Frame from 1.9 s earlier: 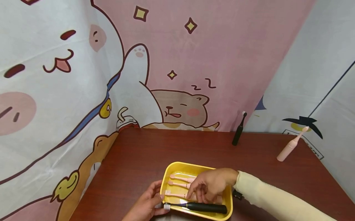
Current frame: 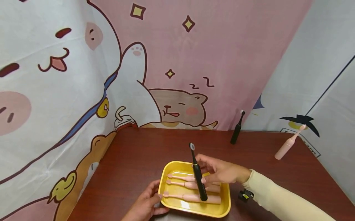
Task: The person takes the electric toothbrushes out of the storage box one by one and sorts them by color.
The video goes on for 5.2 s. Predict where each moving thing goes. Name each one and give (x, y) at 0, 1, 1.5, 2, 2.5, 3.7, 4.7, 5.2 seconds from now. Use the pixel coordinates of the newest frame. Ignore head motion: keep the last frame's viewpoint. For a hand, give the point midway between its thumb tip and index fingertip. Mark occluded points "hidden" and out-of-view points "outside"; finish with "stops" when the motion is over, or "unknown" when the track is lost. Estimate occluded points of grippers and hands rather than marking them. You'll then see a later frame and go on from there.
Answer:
black electric toothbrush: (198, 175) (227, 138) (238, 134) (243, 133) (242, 133) (240, 136) stops
right hand: (201, 175) (229, 142) (241, 136) (246, 134) (246, 134) (245, 136) (251, 134) (253, 134)

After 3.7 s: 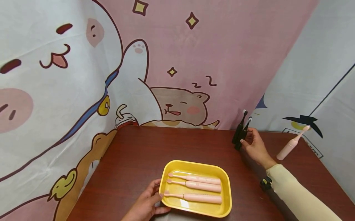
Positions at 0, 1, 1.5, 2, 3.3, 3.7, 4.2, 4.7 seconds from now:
right hand: (247, 136) (253, 134) (255, 134) (234, 142) (197, 176) (193, 185) (192, 190) (191, 193)

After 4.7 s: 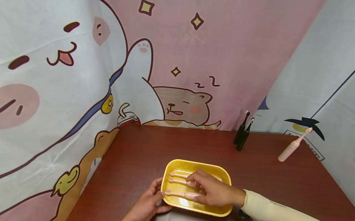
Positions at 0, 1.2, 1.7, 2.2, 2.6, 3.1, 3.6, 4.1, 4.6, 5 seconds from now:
pink electric toothbrush: (194, 196) (194, 199) (194, 200) (196, 198) (195, 196) (196, 193) (198, 191) (203, 176) (209, 173) (214, 168)
right hand: (193, 192) (192, 202) (196, 204) (198, 200) (197, 197) (196, 193) (197, 189) (205, 175) (211, 171) (216, 166)

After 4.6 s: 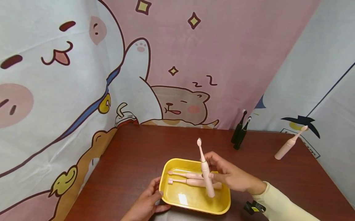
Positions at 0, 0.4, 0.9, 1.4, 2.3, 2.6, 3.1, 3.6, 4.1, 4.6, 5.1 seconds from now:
pink electric toothbrush: (206, 171) (212, 167) (219, 163) (228, 160) (244, 160) (248, 159) (254, 158) (260, 157) (266, 154) (275, 154) (285, 152)
right hand: (208, 169) (214, 165) (222, 162) (232, 158) (248, 158) (253, 158) (259, 157) (264, 156) (272, 153) (281, 153) (290, 152)

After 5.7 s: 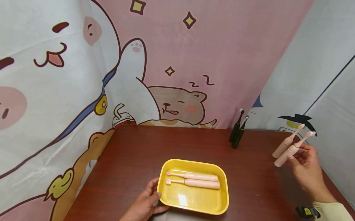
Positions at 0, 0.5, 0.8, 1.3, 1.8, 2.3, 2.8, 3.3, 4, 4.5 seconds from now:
right hand: (298, 149) (301, 150) (302, 151) (301, 152) (300, 151) (301, 151) (301, 152) (301, 151) (310, 149) (299, 146)

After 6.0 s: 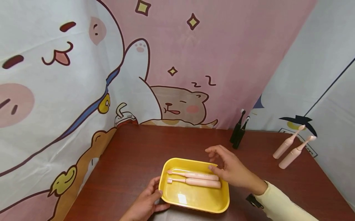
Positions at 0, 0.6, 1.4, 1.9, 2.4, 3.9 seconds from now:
pink electric toothbrush: (194, 182) (194, 182) (194, 182) (194, 182) (195, 184) (195, 190)
right hand: (212, 161) (196, 170) (196, 183) (198, 186) (195, 187) (199, 192)

